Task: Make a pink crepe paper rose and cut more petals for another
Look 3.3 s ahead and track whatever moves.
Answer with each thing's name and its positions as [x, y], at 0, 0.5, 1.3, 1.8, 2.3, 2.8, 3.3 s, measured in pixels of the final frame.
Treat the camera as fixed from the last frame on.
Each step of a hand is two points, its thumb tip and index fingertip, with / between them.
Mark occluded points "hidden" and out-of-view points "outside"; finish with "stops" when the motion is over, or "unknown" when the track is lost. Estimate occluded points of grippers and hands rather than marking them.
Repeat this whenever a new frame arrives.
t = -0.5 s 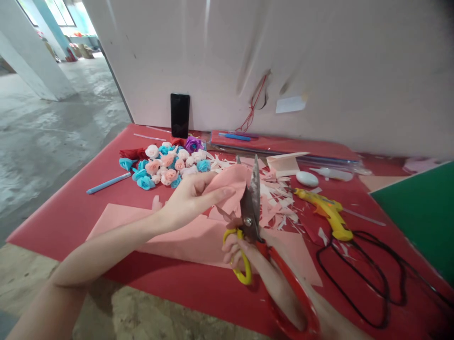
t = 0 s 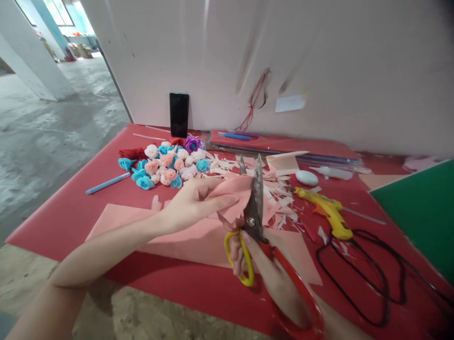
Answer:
scissors with red and yellow handles: hidden [257, 234] [315, 203] [333, 206] [293, 210] [296, 210] [311, 207]
stack of pink crepe paper petals: [233, 196] [229, 190] [240, 208] [254, 232] [237, 199] [240, 211] [248, 219]
left hand: [239, 198]/[232, 208] [235, 190]/[215, 198] [244, 218]/[224, 225] [252, 229]/[249, 232] [241, 210]/[219, 210] [240, 215]/[234, 219] [245, 219]/[262, 234]

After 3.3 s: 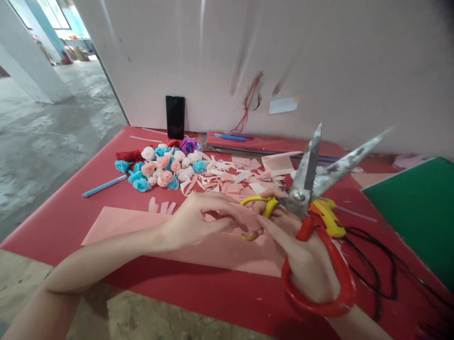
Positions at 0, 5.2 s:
scissors with red and yellow handles: [301, 206] [269, 207]
stack of pink crepe paper petals: [241, 219] [243, 233]
left hand: [238, 219]/[254, 233] [244, 226]/[241, 231]
right hand: [259, 213]/[254, 215] [249, 225]/[254, 211]

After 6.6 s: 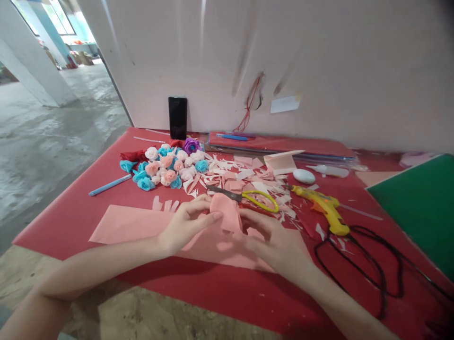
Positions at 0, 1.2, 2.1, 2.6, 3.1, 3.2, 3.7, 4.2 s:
stack of pink crepe paper petals: [226, 212] [237, 217] [239, 229] [230, 228] [234, 215] [235, 213] [226, 219] [231, 202]
left hand: [224, 212]/[223, 224] [232, 214]/[218, 229] [215, 304]/[227, 329] [233, 214]/[231, 213] [230, 209]/[227, 212] [226, 207]/[228, 207] [217, 206]/[230, 197] [230, 210]/[218, 226]
right hand: [232, 228]/[226, 221] [236, 224]/[240, 248] [239, 227]/[268, 258] [234, 229]/[243, 255] [241, 210]/[240, 213] [242, 211]/[240, 213] [228, 218]/[229, 224] [241, 205]/[241, 212]

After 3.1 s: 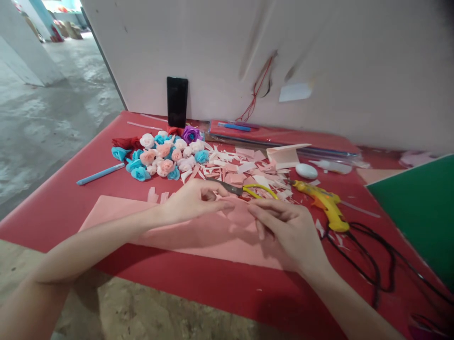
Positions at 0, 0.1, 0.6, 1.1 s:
stack of pink crepe paper petals: [238, 211] [238, 209] [228, 214] [233, 197]
left hand: [234, 204]/[230, 208] [229, 202]/[231, 202] [219, 200]/[233, 191] [233, 205]/[218, 221]
right hand: [246, 206]/[243, 209] [246, 207]/[243, 208] [230, 214]/[230, 220] [245, 200]/[243, 207]

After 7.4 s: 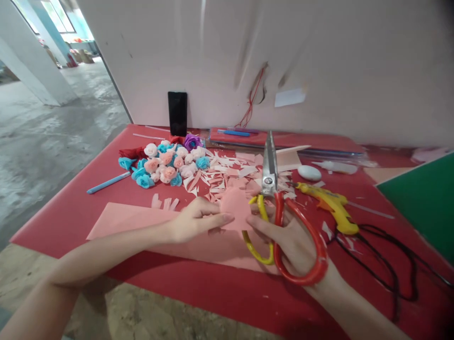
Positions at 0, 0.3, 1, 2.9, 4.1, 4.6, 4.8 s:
scissors with red and yellow handles: [272, 201] [273, 201] [249, 221] [288, 215] [267, 214] [268, 217] [278, 210]
stack of pink crepe paper petals: [235, 209] [238, 213] [227, 235] [207, 190] [207, 198] [208, 198] [210, 197]
left hand: [234, 216]/[212, 234] [234, 223]/[216, 240] [232, 227]/[232, 236] [215, 190]/[208, 212] [226, 199]/[207, 221] [223, 199]/[205, 218] [221, 198]/[206, 217]
right hand: [243, 215]/[245, 212] [245, 215]/[254, 219] [234, 234]/[242, 235] [284, 215]/[264, 190] [276, 217]/[267, 201] [277, 220]/[263, 207] [277, 212]/[263, 201]

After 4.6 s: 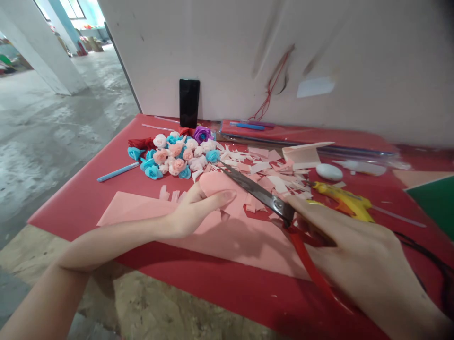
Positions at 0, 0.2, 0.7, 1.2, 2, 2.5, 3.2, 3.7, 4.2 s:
scissors with red and yellow handles: [287, 215] [300, 209] [293, 211] [294, 213] [291, 212] [315, 204] [303, 211] [302, 213] [314, 211]
left hand: [240, 193]/[219, 213] [238, 192]/[220, 211] [239, 194]/[240, 213] [239, 198]/[255, 210] [242, 199]/[231, 222] [239, 193]/[224, 222] [242, 197]/[254, 219] [240, 198]/[247, 216] [238, 195]/[224, 223]
right hand: [300, 220]/[282, 205] [299, 211]/[281, 198] [304, 220]/[289, 194] [301, 220]/[289, 195] [304, 218]/[290, 198] [297, 205]/[287, 178] [305, 219]/[296, 183] [305, 215]/[291, 191] [311, 207]/[294, 193]

